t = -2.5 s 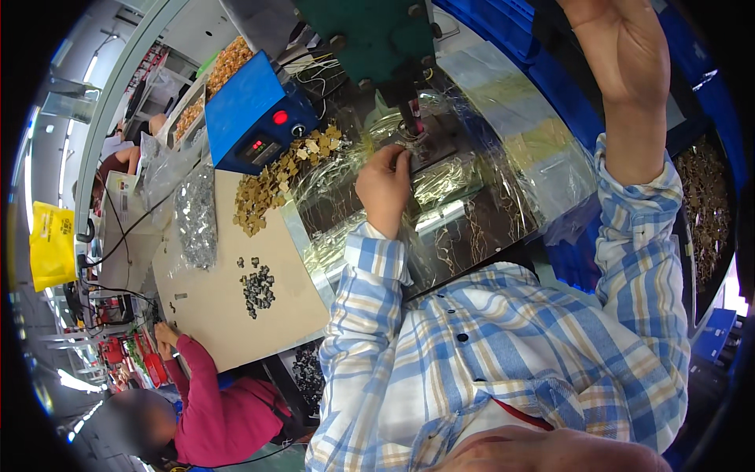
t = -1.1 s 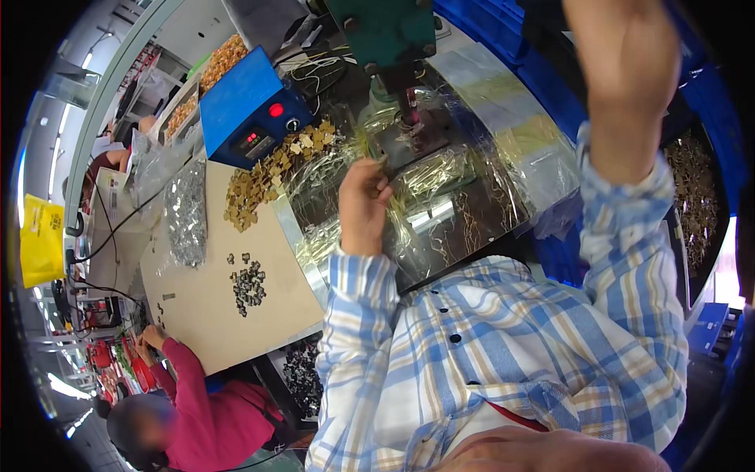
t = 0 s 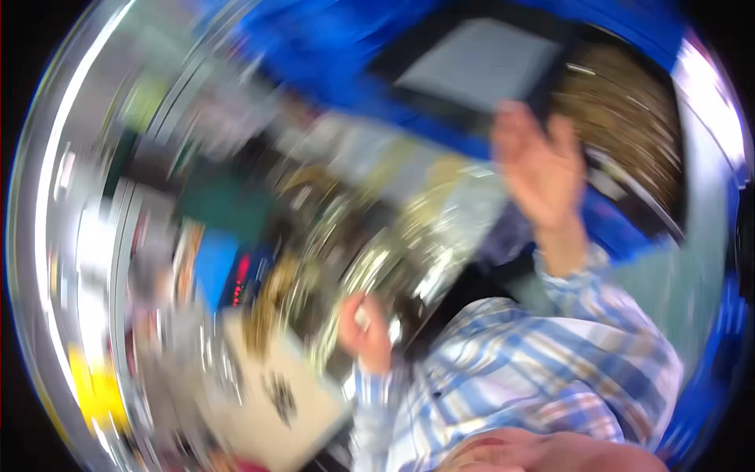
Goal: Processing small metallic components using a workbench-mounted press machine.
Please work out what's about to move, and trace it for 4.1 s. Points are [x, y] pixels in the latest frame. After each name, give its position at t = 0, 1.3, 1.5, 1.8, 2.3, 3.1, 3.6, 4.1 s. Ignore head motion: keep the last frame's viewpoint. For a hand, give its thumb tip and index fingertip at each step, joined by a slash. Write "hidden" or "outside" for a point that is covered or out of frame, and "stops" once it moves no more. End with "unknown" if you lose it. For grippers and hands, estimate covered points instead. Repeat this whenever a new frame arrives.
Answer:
pile of small silver metal clips: [281, 396] [330, 321] [340, 315] [347, 328] [354, 322] [358, 314] stops
left hand: [371, 300]/[365, 294] [342, 316]/[327, 310] [348, 312]/[331, 304] [285, 390]/[273, 395] [340, 321]/[321, 313] [341, 321]/[339, 319] [324, 318]/[319, 312] [319, 338]/[315, 331]
right hand: [560, 120]/[522, 109] [411, 240]/[401, 241] [416, 238]/[407, 239] [423, 235]/[413, 235] [419, 237]/[410, 237] [414, 232]/[405, 232] [414, 228]/[406, 229] [424, 215]/[415, 216]

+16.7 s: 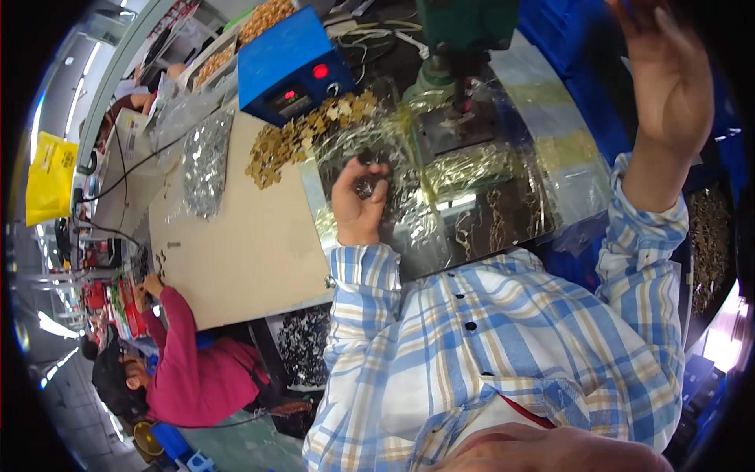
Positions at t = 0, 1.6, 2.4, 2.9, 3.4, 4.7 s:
small metal component: hidden hidden [449, 125] [457, 124] [283, 299] hidden
left hand: [364, 168]/[366, 160] [358, 200]/[359, 197] [443, 131]/[438, 130] [444, 128]/[439, 128] [281, 308]/[284, 309] [358, 232]/[356, 226]

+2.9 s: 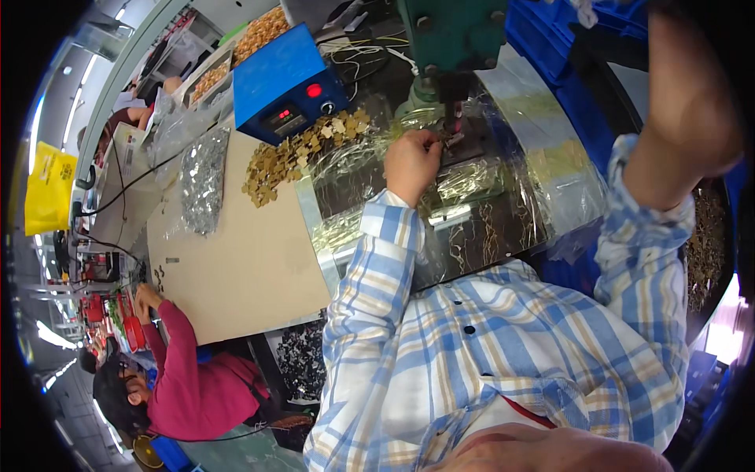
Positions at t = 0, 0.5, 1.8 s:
small metal component: [449, 139] [282, 315] hidden
left hand: [437, 144]/[432, 144] [280, 324]/[283, 325] [355, 248]/[352, 243]

